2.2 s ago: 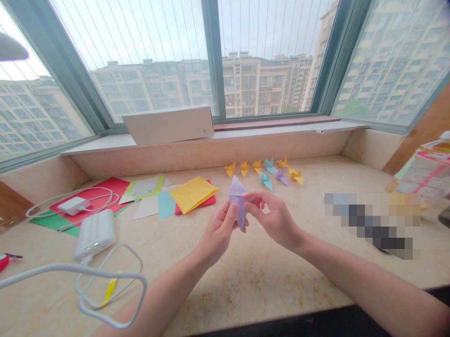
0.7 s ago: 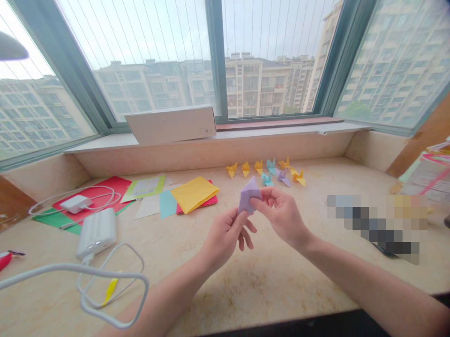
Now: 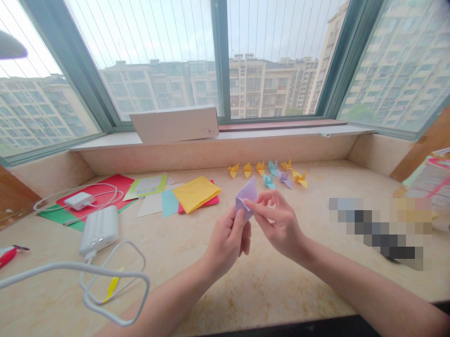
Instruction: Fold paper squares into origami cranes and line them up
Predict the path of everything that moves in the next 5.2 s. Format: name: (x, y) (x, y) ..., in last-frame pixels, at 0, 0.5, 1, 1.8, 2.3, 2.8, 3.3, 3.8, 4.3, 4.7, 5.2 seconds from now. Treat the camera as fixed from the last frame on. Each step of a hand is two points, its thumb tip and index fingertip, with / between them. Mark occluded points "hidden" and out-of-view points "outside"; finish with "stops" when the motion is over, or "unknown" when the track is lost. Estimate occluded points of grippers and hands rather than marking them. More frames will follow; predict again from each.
partly folded purple paper: (245, 200) (242, 196) (244, 198) (251, 202) (251, 204) (242, 201) (245, 202) (236, 202) (241, 202) stops
left hand: (246, 210)/(249, 226) (240, 204)/(244, 223) (245, 209)/(248, 224) (248, 214)/(248, 228) (249, 213)/(251, 228) (242, 207)/(248, 217) (244, 210)/(244, 224) (235, 202)/(238, 225) (238, 206)/(247, 230) (238, 205)/(247, 221) (251, 212)/(253, 212)
right hand: (256, 212)/(244, 202) (251, 205)/(252, 193) (251, 205)/(246, 198) (246, 209)/(241, 209) (245, 207)/(243, 217) (248, 207)/(245, 199) (253, 201)/(245, 198) (248, 217)/(237, 214) (241, 232)/(237, 220) (244, 225)/(234, 218) (247, 219)/(243, 221)

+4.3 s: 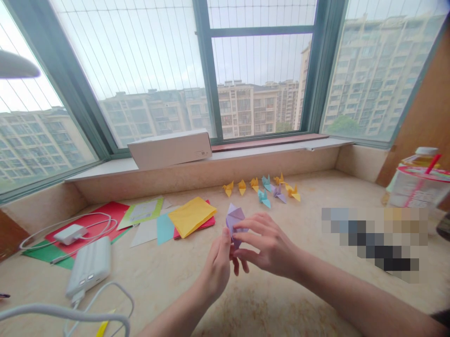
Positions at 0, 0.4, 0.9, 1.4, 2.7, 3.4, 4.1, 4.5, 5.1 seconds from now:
partly folded purple paper: (235, 223) (233, 220) (235, 220) (241, 224) (236, 228) (243, 229) (242, 235) (242, 232) (248, 235)
left hand: (231, 228)/(244, 252) (233, 226)/(243, 243) (245, 232)/(248, 232) (241, 230)/(243, 245) (233, 226)/(236, 218) (235, 230)/(238, 224) (240, 236)/(244, 221) (241, 232)/(242, 217) (240, 234)/(251, 227)
right hand: (237, 255)/(232, 242) (239, 247)/(230, 240) (242, 240)/(239, 243) (250, 227)/(247, 230) (247, 225)/(249, 218) (248, 222)/(246, 219) (242, 231)/(244, 221) (246, 225)/(250, 221) (249, 226)/(247, 222)

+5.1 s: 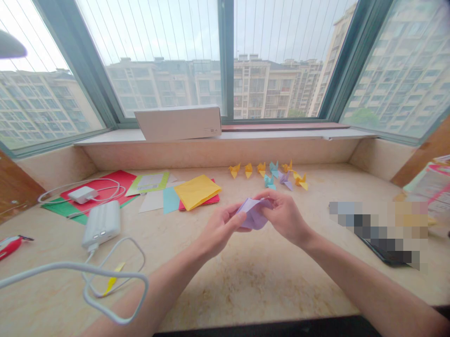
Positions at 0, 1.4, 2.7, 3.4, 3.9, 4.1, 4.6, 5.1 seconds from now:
partly folded purple paper: (253, 213) (247, 215) (250, 218) (259, 221) (256, 223) (254, 222) (255, 223) (245, 216)
left hand: (247, 212)/(257, 207) (249, 207)/(255, 208) (244, 207)/(244, 227) (251, 213)/(255, 228) (248, 214)/(249, 230) (247, 214)/(246, 227) (246, 214)/(248, 228) (240, 207)/(241, 205)
right hand: (254, 206)/(252, 202) (255, 203)/(251, 200) (254, 202)/(253, 207) (254, 200)/(254, 207) (252, 203)/(254, 210) (253, 203)/(256, 211) (253, 202)/(256, 211) (251, 212)/(247, 203)

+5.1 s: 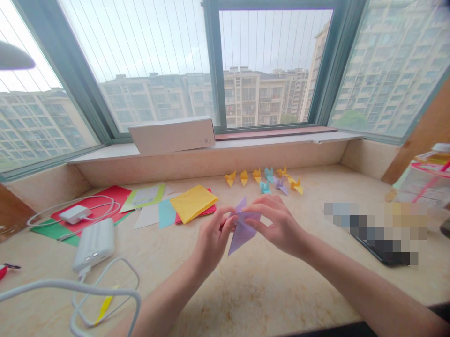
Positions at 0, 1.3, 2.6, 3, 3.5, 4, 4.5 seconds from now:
partly folded purple paper: (241, 227) (248, 235) (247, 231) (245, 228) (253, 232) (244, 216) (239, 222)
left hand: (236, 217)/(237, 215) (241, 217)/(241, 219) (242, 218)/(241, 224) (239, 215)/(237, 221) (250, 225)/(252, 215) (245, 218)/(248, 214) (247, 221)/(250, 221)
right hand: (247, 222)/(242, 213) (249, 227)/(239, 219) (250, 217)/(244, 216) (250, 208)/(242, 212) (250, 209)/(245, 211) (246, 217)/(246, 214) (248, 218)/(245, 215)

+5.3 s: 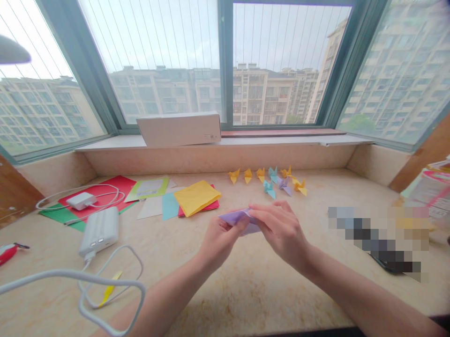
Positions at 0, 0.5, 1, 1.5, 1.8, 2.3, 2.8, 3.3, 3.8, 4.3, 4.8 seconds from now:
partly folded purple paper: (242, 221) (241, 218) (243, 214) (247, 210) (249, 211) (252, 213) (251, 216) (251, 219) (253, 221) (254, 215) (244, 198)
left hand: (250, 218)/(255, 216) (236, 208)/(249, 218) (238, 208)/(236, 203) (234, 205)/(236, 202) (228, 203)/(235, 204) (237, 207)/(240, 205) (243, 215)/(244, 217) (241, 217)/(245, 219) (241, 215)/(245, 222) (243, 211)/(242, 230) (239, 204)/(240, 218)
right hand: (256, 219)/(247, 217) (259, 219)/(244, 212) (255, 220)/(246, 210) (260, 211)/(250, 210) (262, 212)/(254, 215) (260, 214)/(254, 215) (253, 222)/(247, 204) (254, 212)/(249, 218) (253, 211)/(250, 215) (259, 205)/(258, 210) (262, 197)/(249, 194)

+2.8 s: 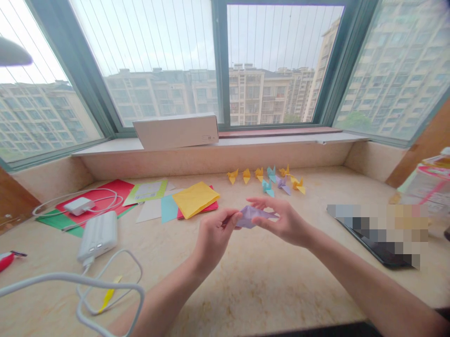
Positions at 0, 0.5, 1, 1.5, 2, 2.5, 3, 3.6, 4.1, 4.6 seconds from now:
partly folded purple paper: (250, 216) (250, 219) (252, 221) (253, 216) (242, 199) (249, 199) (248, 201) (245, 198) (245, 199) (255, 213)
left hand: (242, 216)/(243, 218) (240, 217)/(244, 220) (240, 216)/(244, 222) (242, 212)/(241, 231) (238, 205)/(239, 218) (249, 213)/(249, 224) (250, 216)/(251, 224) (248, 214)/(248, 222) (249, 215)/(249, 222) (256, 223)/(256, 233)
right hand: (252, 222)/(246, 204) (253, 212)/(248, 219) (252, 212)/(249, 216) (258, 206)/(256, 210) (260, 198)/(248, 195) (248, 205)/(249, 225) (252, 203)/(249, 215) (253, 204)/(245, 214) (250, 207)/(245, 215) (258, 198)/(257, 199)

